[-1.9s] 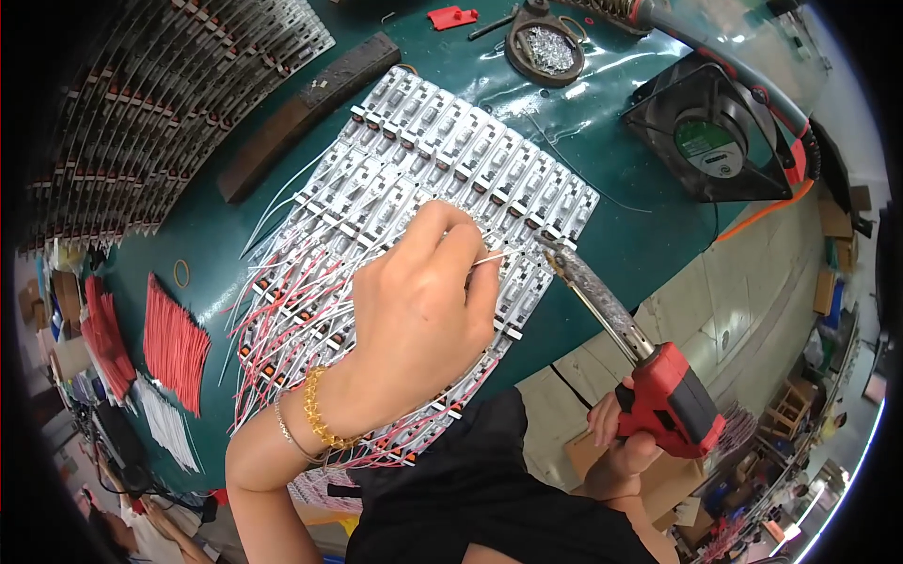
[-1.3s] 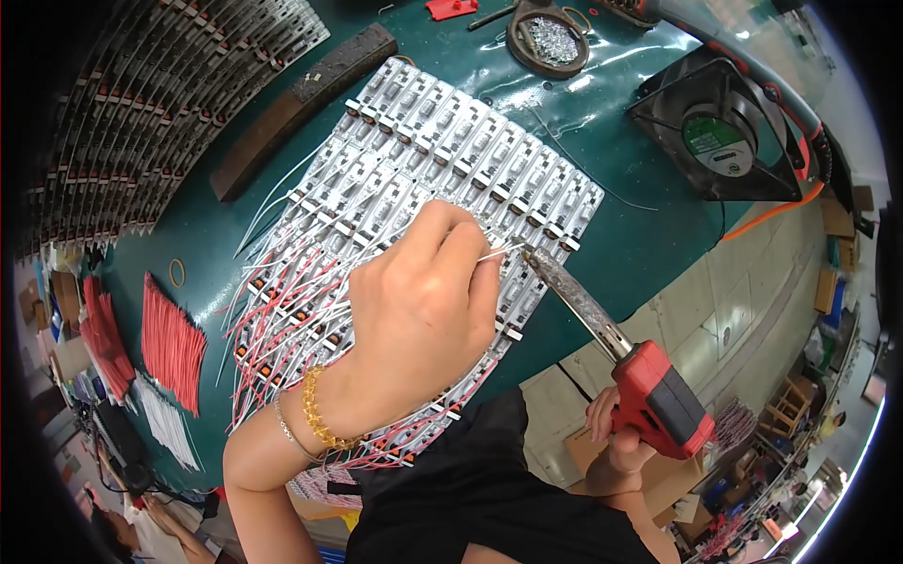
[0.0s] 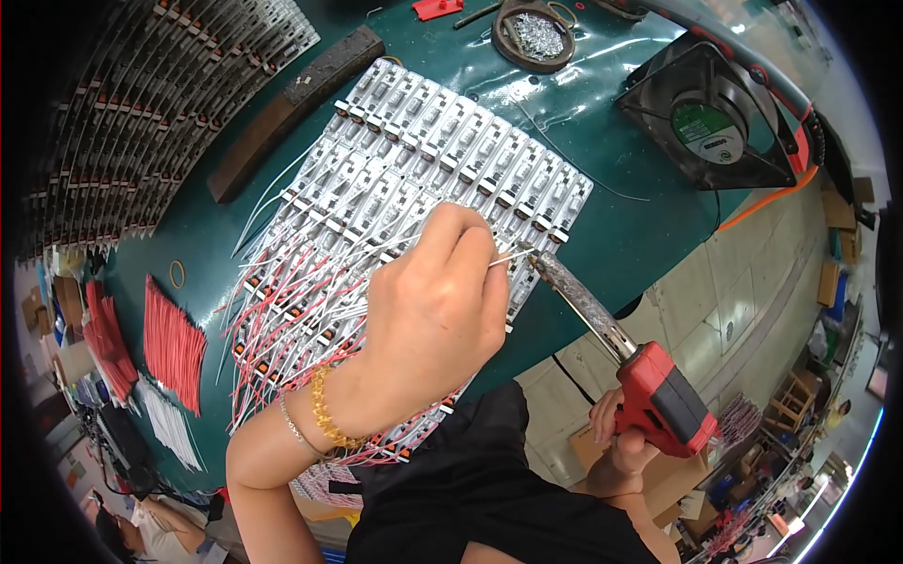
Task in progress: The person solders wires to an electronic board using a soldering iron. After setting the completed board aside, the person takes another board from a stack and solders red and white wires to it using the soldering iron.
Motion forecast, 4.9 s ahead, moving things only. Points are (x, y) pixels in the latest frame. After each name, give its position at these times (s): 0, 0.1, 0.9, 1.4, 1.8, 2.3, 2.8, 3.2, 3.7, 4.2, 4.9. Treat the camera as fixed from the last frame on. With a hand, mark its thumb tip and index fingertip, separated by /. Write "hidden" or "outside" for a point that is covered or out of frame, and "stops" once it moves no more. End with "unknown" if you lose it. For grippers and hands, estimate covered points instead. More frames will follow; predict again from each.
red soldering gun: (643, 376) (641, 379) (653, 380) (654, 386) (646, 379) (647, 380) (653, 386) (684, 388) (709, 348) (699, 321) (688, 331)
small bunch of white wires: (497, 262) (499, 262) (498, 283) (503, 281) (505, 278) (499, 275) (499, 276) (504, 272) hidden hidden hidden
left hand: (497, 265)/(484, 263) (498, 265)/(486, 263) (504, 279)/(496, 281) (503, 275)/(496, 279) (504, 274)/(496, 275) (502, 272)/(497, 272) (500, 272)/(494, 274) (505, 271)/(499, 272) (258, 342)/(256, 331) (153, 361)/(141, 354) (164, 315)/(160, 310)
right hand: (630, 450)/(623, 394) (603, 451)/(609, 398) (644, 457)/(628, 384) (623, 452)/(616, 402) (625, 450)/(614, 380) (629, 458)/(607, 394) (655, 453)/(617, 390) (660, 458)/(641, 369) (691, 414)/(672, 331) (689, 375)/(666, 304) (667, 397)/(646, 316)

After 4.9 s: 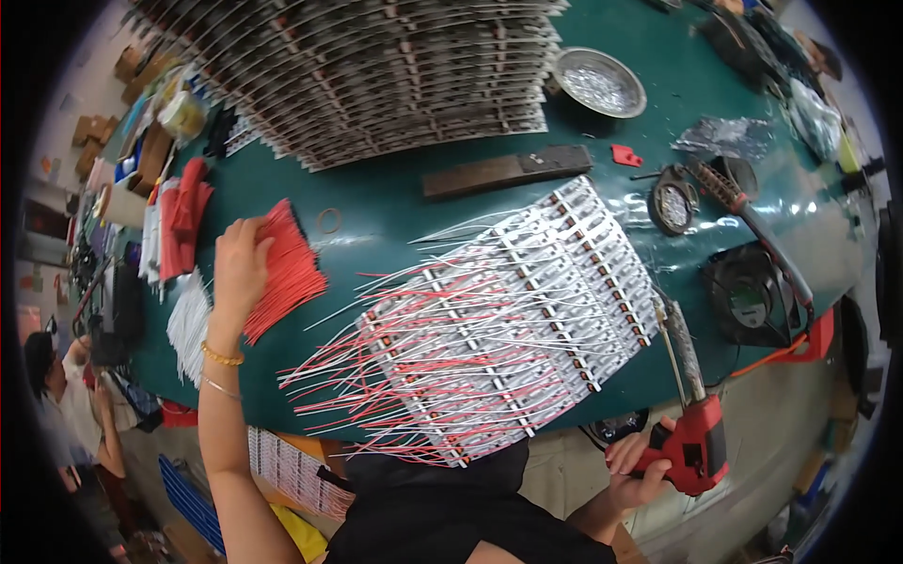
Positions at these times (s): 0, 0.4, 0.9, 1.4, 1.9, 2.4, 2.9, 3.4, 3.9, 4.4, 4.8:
red soldering gun: (694, 426) (698, 426) (698, 425) (758, 410) (700, 308) (704, 312) (702, 318) (708, 328) (686, 314) (663, 314) (666, 326)
small bunch of red wires: hidden hidden (289, 230) (439, 195) (467, 186) (494, 204) (488, 210) (490, 196) (501, 212) (511, 222) (511, 221)
left hand: (265, 237)/(264, 229) (255, 229)/(255, 225) (312, 233)/(316, 224) (465, 197)/(451, 204) (493, 209)/(482, 207) (520, 212)/(503, 218) (513, 211)/(504, 220) (514, 198)/(506, 206) (524, 225)/(506, 222) stops
right hand: (669, 467)/(668, 412) (670, 467)/(669, 413) (677, 467)/(677, 411) (714, 477)/(744, 393) (686, 379)/(679, 311) (690, 375)/(675, 316) (689, 380)/(670, 321) (702, 395)/(680, 330) (677, 381)/(663, 326) (655, 372)/(640, 339) (637, 382)/(640, 359)

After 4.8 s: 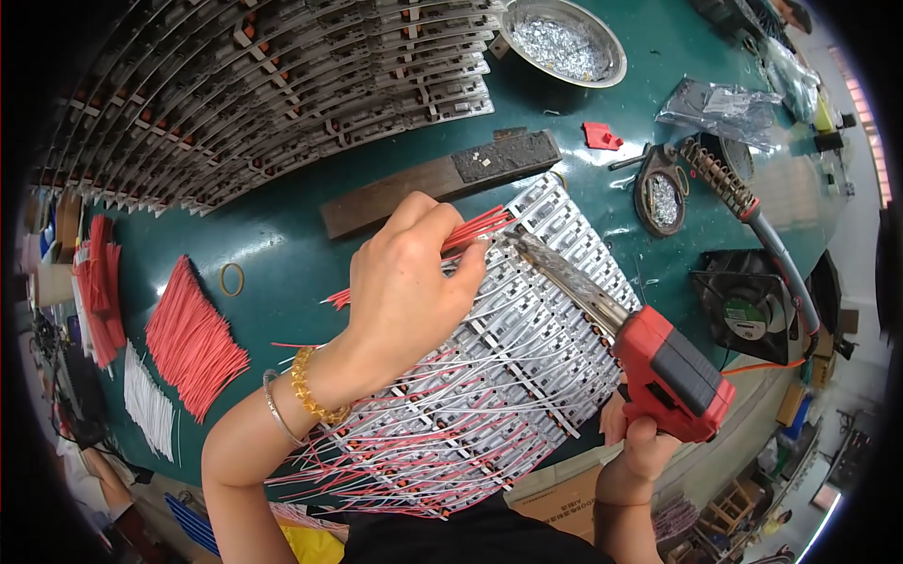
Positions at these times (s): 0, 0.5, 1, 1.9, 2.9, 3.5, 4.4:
red soldering gun: (650, 348) (668, 353) (663, 362) (647, 363) (651, 376) (641, 378) (665, 401)
small bunch of red wires: (451, 241) (443, 234) (452, 258) (456, 259) (480, 261) (484, 263) (491, 280)
left hand: (471, 245)/(449, 243) (475, 243)/(452, 234) (478, 257)/(456, 261) (477, 260)/(456, 264) (492, 268)/(476, 262) (489, 270)/(479, 264) (499, 286)/(486, 288)
right hand: (619, 423)/(620, 379) (656, 437)/(637, 355) (647, 449)/(628, 366) (612, 440)/(623, 376) (626, 452)/(629, 384) (611, 449)/(607, 405) (650, 475)/(632, 392)

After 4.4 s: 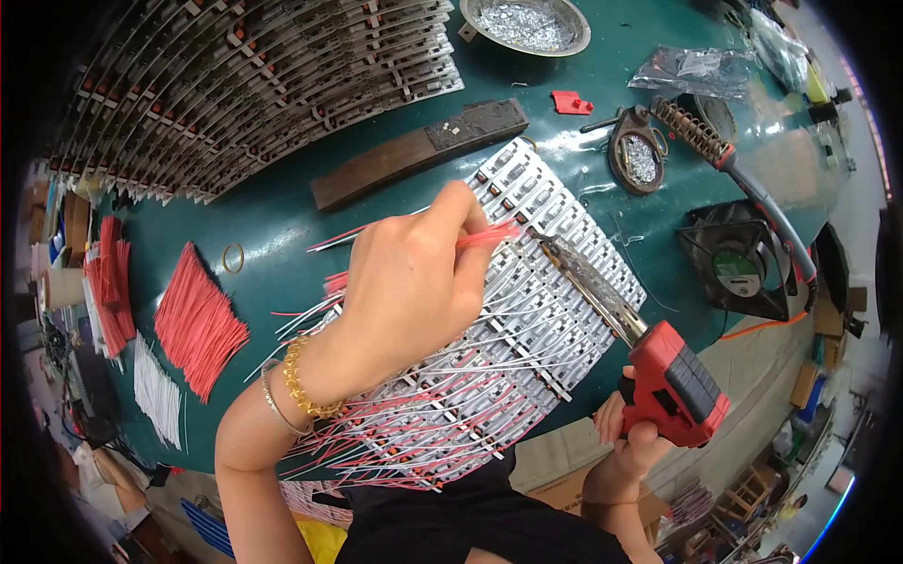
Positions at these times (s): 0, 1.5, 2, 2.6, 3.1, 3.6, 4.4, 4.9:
red soldering gun: (659, 361) (655, 373) (643, 369) (655, 381) (644, 380) (651, 387) (657, 397) (646, 391)
small bunch of red wires: (467, 241) (494, 252) (501, 257) (496, 265) (503, 273) (504, 274) (515, 284) (515, 292)
left hand: (475, 247)/(462, 249) (497, 255)/(484, 250) (496, 261)/(487, 256) (502, 267)/(493, 262) (501, 273)/(492, 274) (502, 270)/(497, 269) (513, 282)/(510, 279) (517, 283)/(509, 282)
right hand: (647, 439)/(626, 356) (642, 450)/(625, 371) (623, 441)/(617, 387) (632, 453)/(629, 379) (618, 454)/(615, 398) (632, 457)/(621, 402) (642, 468)/(626, 390) (629, 462)/(615, 402)

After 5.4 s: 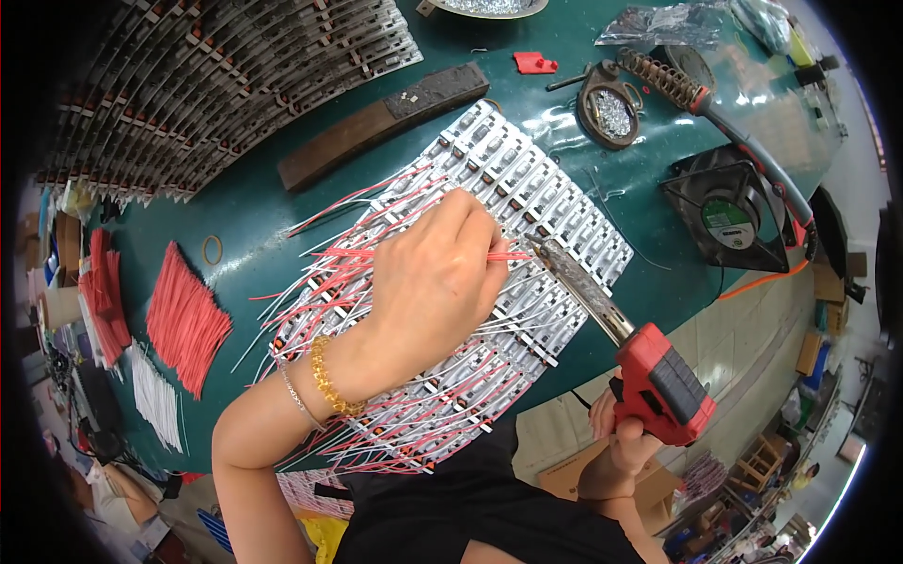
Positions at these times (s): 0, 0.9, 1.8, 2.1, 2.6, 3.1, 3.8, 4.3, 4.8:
red soldering gun: (646, 361) (660, 384) (655, 385) (661, 383) (652, 382) (646, 388) (667, 397) (648, 396) (648, 402)
small bunch of red wires: (492, 257) (508, 262) (509, 270) (507, 263) (527, 269) (525, 268) (528, 287) (536, 286) (537, 284)
left hand: (496, 250)/(486, 245) (505, 260)/(496, 258) (509, 258)/(499, 260) (508, 257)/(498, 258) (520, 273)/(510, 274) (518, 271)/(509, 273) (531, 284)/(519, 280) (530, 282)/(523, 282) unknown
right hand: (624, 436)/(611, 376) (648, 457)/(628, 374) (625, 455)/(618, 394) (647, 455)/(627, 375) (641, 452)/(618, 385) (622, 457)/(614, 405) (653, 464)/(630, 385) (641, 457)/(614, 418) (631, 465)/(620, 398)

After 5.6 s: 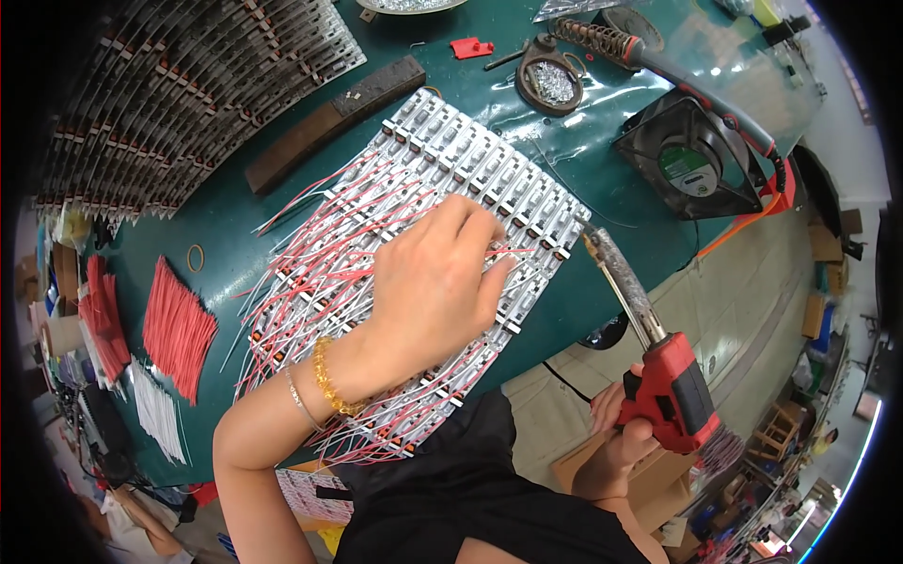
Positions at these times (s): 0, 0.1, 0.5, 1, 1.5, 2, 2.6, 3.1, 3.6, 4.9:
red soldering gun: (663, 369) (665, 370) (655, 374) (647, 371) (636, 379) (649, 374) (654, 360) (648, 384) (647, 393) (637, 399)
single red wire: hidden hidden hidden hidden hidden hidden hidden (161, 282) (439, 292) (495, 290)
left hand: (496, 254)/(484, 252) (504, 258)/(493, 251) (508, 264)/(521, 249) (503, 268)/(493, 272) (499, 267)/(495, 273) (498, 263)/(489, 267) (175, 329)/(170, 327) (157, 299)/(157, 296) (471, 291)/(452, 288) (484, 301)/(481, 298)
right hand: (640, 436)/(617, 368) (644, 438)/(632, 350) (643, 443)/(624, 361) (642, 439)/(611, 370) (609, 446)/(601, 401) (628, 444)/(623, 368) (624, 418)/(639, 361) (617, 446)/(625, 363) (623, 458)/(619, 376) (621, 470)/(596, 405)

